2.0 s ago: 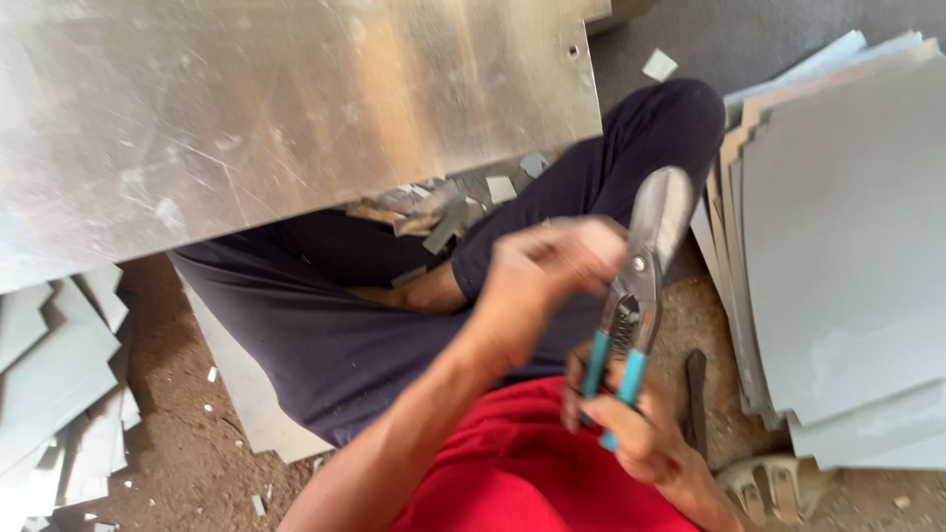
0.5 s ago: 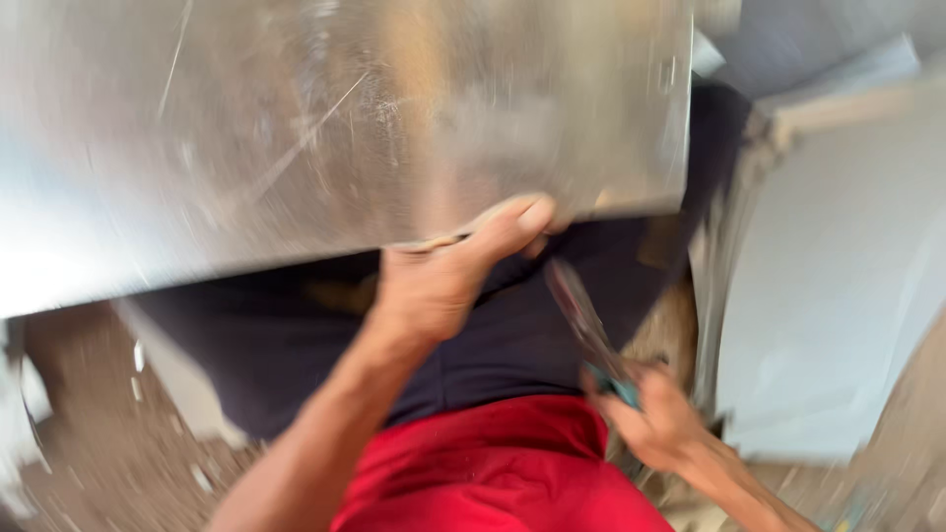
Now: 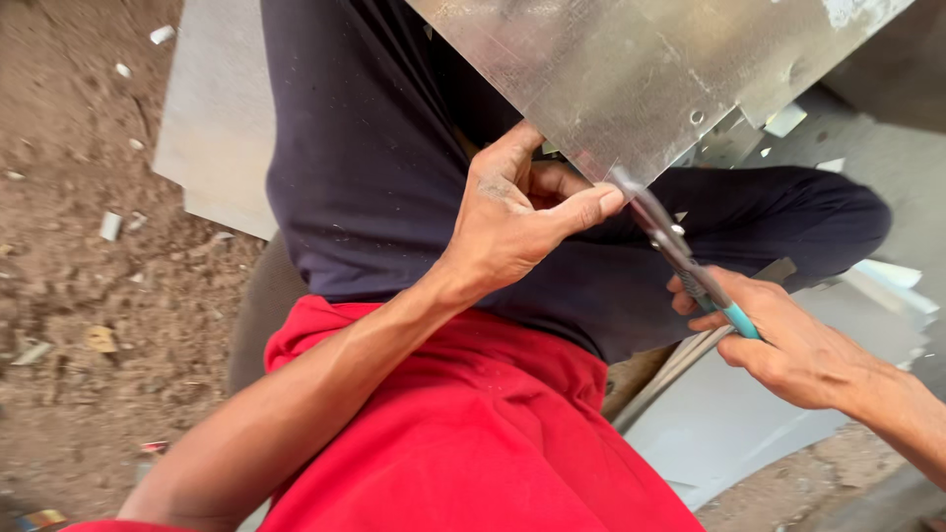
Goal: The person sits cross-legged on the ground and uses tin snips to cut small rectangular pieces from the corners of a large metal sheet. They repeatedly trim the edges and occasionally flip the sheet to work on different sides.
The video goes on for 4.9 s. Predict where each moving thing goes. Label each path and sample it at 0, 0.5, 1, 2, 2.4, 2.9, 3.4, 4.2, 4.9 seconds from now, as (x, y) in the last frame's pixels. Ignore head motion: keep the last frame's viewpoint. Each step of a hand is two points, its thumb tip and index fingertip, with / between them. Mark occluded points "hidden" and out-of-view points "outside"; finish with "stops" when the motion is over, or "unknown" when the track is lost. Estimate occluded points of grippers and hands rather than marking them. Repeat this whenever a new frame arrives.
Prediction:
tin snips with teal handles: (684, 263) (685, 246) (674, 275) (734, 296) (741, 293) (742, 299) (725, 299) (753, 304) (732, 263)
large scratched metal sheet with round dimple: (643, 66) (602, 54) (658, 63) (723, 85) (721, 81) (703, 80) (711, 70) (736, 78) (701, 54)
left hand: (605, 202)/(595, 147) (581, 199)/(573, 145) (569, 216)/(576, 168) (810, 219)/(810, 205) (811, 210)/(806, 196) (778, 205)/(772, 190) (806, 208)/(795, 191) (816, 210)/(800, 194) (787, 211)/(790, 196)
right hand: (731, 351)/(681, 287) (719, 308)/(704, 292) (697, 344)/(692, 330) (679, 363)/(668, 338) (682, 358)/(662, 332) (734, 383)/(717, 353) (668, 365)/(656, 318) (749, 384)/(729, 353) (650, 332)/(644, 305)

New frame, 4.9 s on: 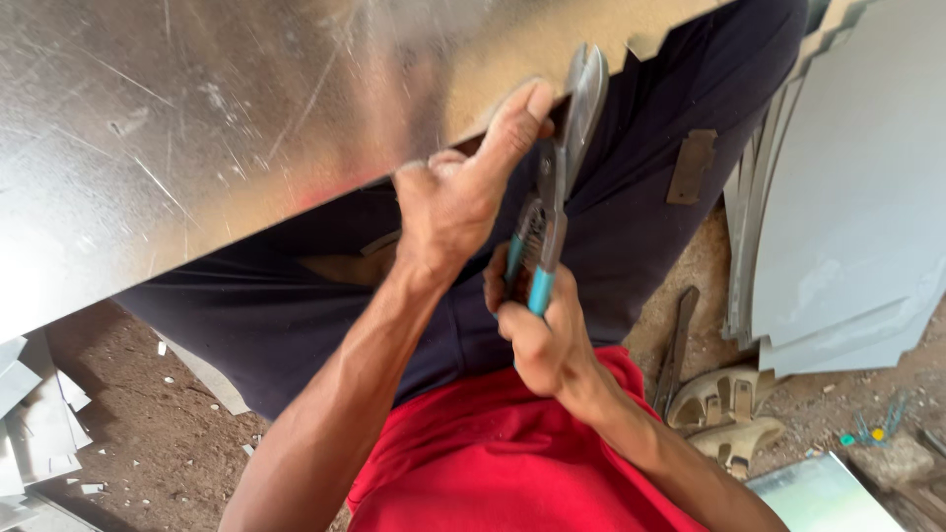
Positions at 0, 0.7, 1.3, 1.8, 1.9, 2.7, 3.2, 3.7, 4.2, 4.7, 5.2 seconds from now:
tin snips with teal handles: (556, 192) (703, 208) (660, 225) (546, 182) (552, 167) (546, 190) (645, 113) (598, 141) (555, 233) (368, 252) (358, 226)
large scratched metal sheet with round dimple: (281, 111) (307, 105) (245, 123) (208, 147) (209, 141) (244, 144) (222, 143) (244, 136) (124, 255) (54, 319) (41, 341)
left hand: (528, 130)/(533, 104) (578, 115)/(574, 113) (162, 236)/(211, 220) (293, 175)/(353, 148) (290, 168)/(347, 139) (500, 113)/(498, 75) (491, 42)/(510, 27) (487, 163)/(455, 100) (107, 394)/(121, 366) (108, 346)/(157, 307) (82, 356)/(135, 312)
right hand: (515, 316)/(502, 290) (648, 313)/(629, 290) (646, 305)/(625, 297) (590, 280)/(552, 244) (602, 261)/(570, 232) (502, 318)/(498, 307) (659, 218)/(672, 205) (601, 261)/(592, 251) (531, 324)/(515, 315) (410, 350)/(382, 318) (374, 297)/(368, 276)

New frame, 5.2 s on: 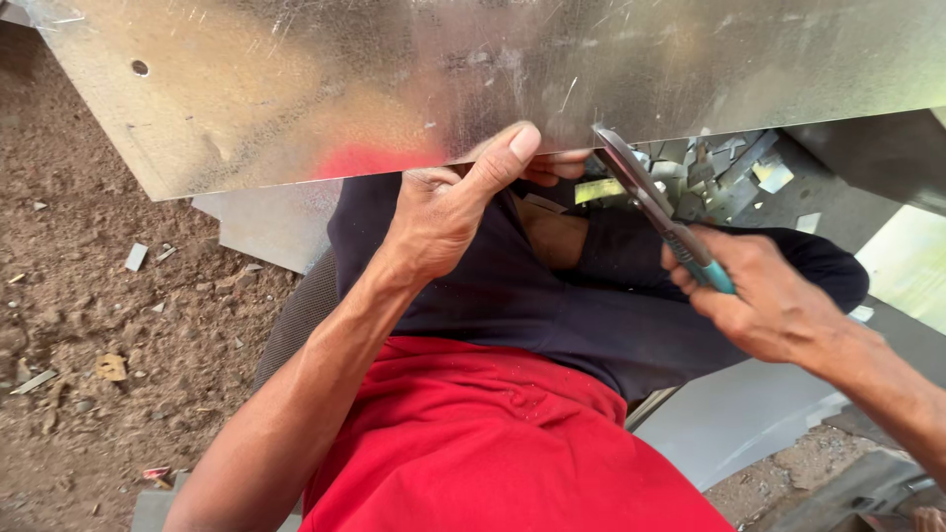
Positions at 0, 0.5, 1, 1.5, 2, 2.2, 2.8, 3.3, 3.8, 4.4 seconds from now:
tin snips with teal handles: (662, 219) (698, 244) (716, 242) (703, 357) (692, 378) stops
large scratched metal sheet with round dimple: (458, 81) (500, 70) (568, 79) (568, 67) (600, 120) (599, 116) (764, 133) (795, 118) (841, 128) (763, 86)
small flat metal template: (785, 334) (785, 334) (785, 334) (785, 334) (790, 340) (808, 351) (827, 224) (845, 233) (864, 243) hidden
left hand: (521, 142)/(553, 142) (656, 169)/(654, 151) (739, 190)/(739, 166) (791, 179)/(785, 159) (630, 293)/(607, 248) (486, 231)/(463, 224) (761, 273)/(711, 310) (798, 268)/(760, 297) (834, 274)/(778, 315) (737, 283)/(718, 291)
right hand: (692, 289)/(674, 266) (664, 328)/(639, 276) (677, 307)/(658, 301) (706, 398)/(709, 391) (821, 359)/(855, 376) (844, 378)/(876, 385) outside (924, 374)/(910, 356) outside (790, 382)/(785, 373)

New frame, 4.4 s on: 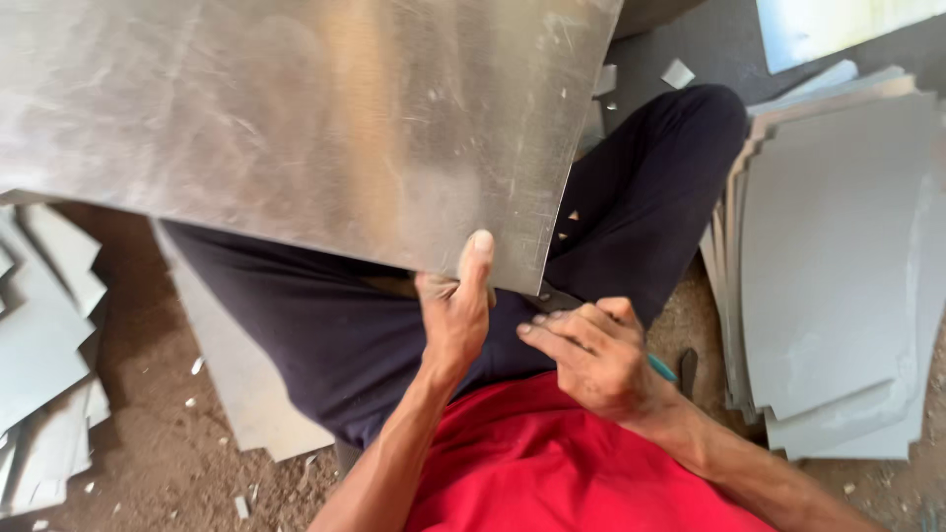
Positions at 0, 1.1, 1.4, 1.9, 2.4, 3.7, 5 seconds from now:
tin snips with teal handles: (569, 306) (665, 287) (652, 261) (649, 302) (492, 260) (418, 252) (487, 223)
large scratched metal sheet with round dimple: (325, 126) (507, 91) (520, 101) (515, 116) (271, 152) (229, 150) (180, 154)
left hand: (478, 235)/(483, 248) (649, 147)/(640, 147) (657, 159)/(652, 158) (664, 160)/(657, 154) (280, 272)/(288, 262) (275, 277)/(298, 280) (255, 262)/(285, 286)
right hand: (547, 285)/(530, 284) (684, 362)/(637, 321) (670, 339)/(636, 312) (640, 366)/(618, 352) (539, 330)/(505, 308) (440, 300)/(437, 294) (507, 261)/(494, 262)

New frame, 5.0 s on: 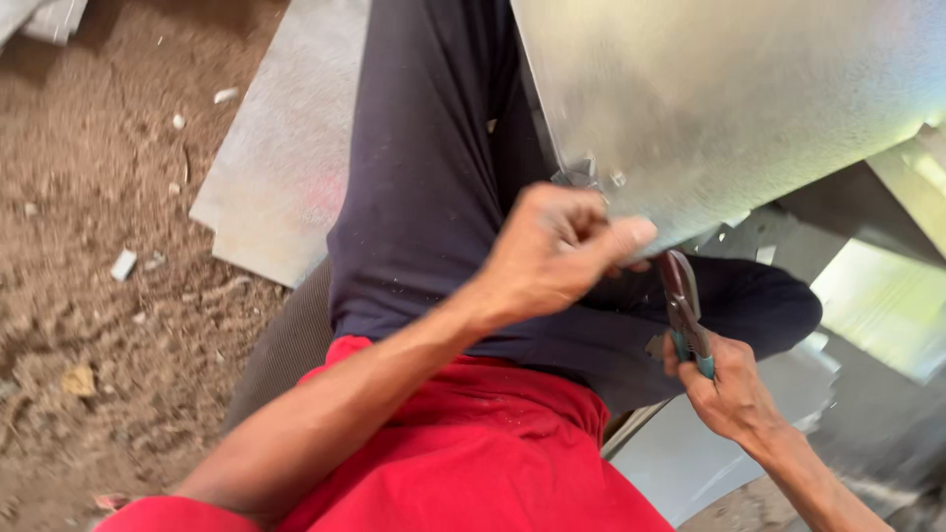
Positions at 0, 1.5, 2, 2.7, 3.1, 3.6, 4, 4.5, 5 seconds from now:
tin snips with teal handles: (684, 313) (671, 374) (680, 359) (664, 338) (622, 301) (588, 356) (580, 402) stops
large scratched metal sheet with round dimple: (709, 96) (814, 188) (841, 250) (779, 199) (673, 162) (632, 138) (725, 167) outside (928, 277)
left hand: (634, 220)/(603, 247) (793, 318)/(781, 302) (786, 334)/(774, 318) (721, 274)/(710, 262) (621, 240)/(609, 243) (652, 239)/(637, 225) (635, 126)/(632, 108) (824, 300)/(846, 264) outside/(878, 10)
right hand: (687, 358)/(667, 345) (659, 433)/(649, 374) (666, 408)/(663, 375) (675, 388)/(665, 371) (642, 370)/(629, 351) (608, 425)/(604, 422) (667, 439)/(666, 432) (718, 345)/(715, 307) (719, 404)/(714, 401)

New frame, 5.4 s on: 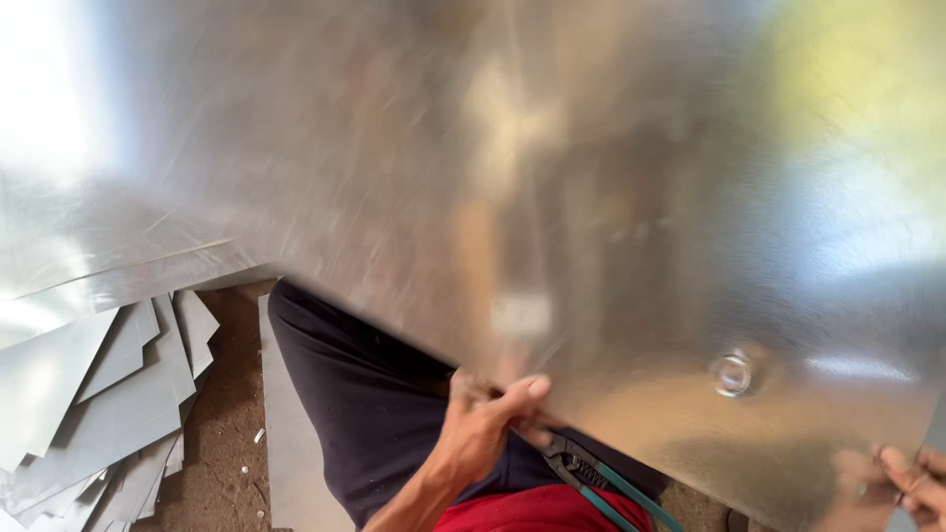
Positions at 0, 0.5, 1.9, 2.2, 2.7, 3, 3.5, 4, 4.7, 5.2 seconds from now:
large scratched metal sheet with round dimple: (540, 214) (508, 211) (461, 73) (454, 115) (579, 87) stops
large shiny metal sheet: (929, 141) (929, 141) (929, 141) (929, 141) (929, 141) (917, 159) outside outside (943, 283) (702, 159)
left hand: (535, 378)/(532, 395) (442, 291)/(456, 295) (269, 243)/(261, 227) (265, 274)/(262, 246) (379, 219)/(360, 191) (602, 182)/(599, 134) (624, 177)/(614, 138) outside outside (621, 328)/(609, 388)
right hand: (865, 407)/(858, 412) (846, 156)/(859, 176) (702, 183)/(695, 160) (720, 175)/(715, 167) (922, 212)/(931, 211) (875, 227)/(861, 239) outside outside outside/(945, 410) (892, 440)/(881, 447)

